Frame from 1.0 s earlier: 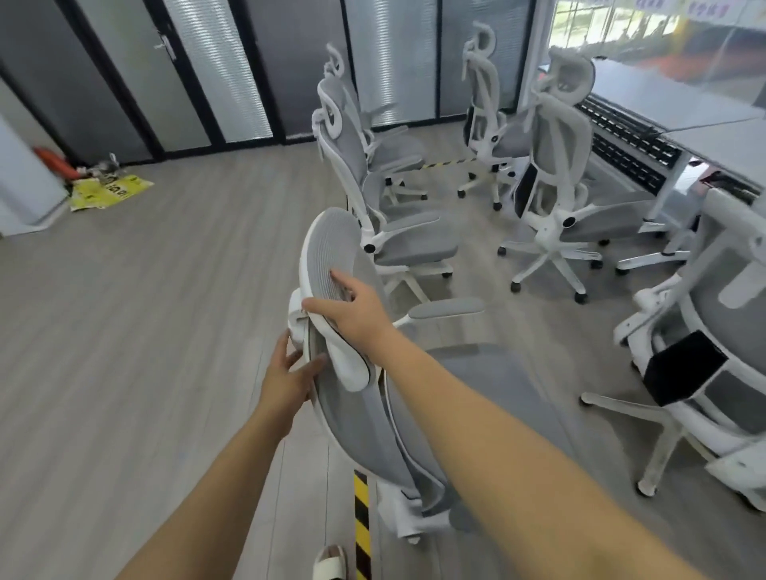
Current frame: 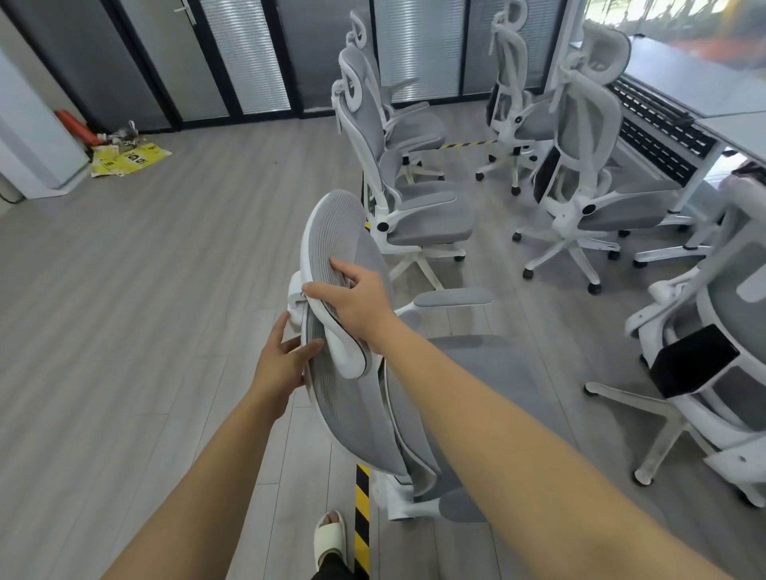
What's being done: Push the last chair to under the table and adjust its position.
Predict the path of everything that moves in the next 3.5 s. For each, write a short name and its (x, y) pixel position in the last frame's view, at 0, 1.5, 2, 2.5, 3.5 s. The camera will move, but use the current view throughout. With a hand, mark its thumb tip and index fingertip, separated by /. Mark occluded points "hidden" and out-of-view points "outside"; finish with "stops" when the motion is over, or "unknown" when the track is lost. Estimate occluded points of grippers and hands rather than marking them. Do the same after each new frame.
white office chair with grey mesh: (401, 383) (295, 318) (298, 300) (300, 300) (306, 293)
left hand: (322, 339)/(291, 311) (307, 266)/(333, 253) (313, 252)/(335, 245) (315, 250)/(336, 245) (322, 241)/(341, 236)
right hand: (301, 287)/(331, 263) (291, 362)/(317, 368) (292, 354)/(317, 362) (296, 353)/(321, 366) (301, 336)/(328, 353)

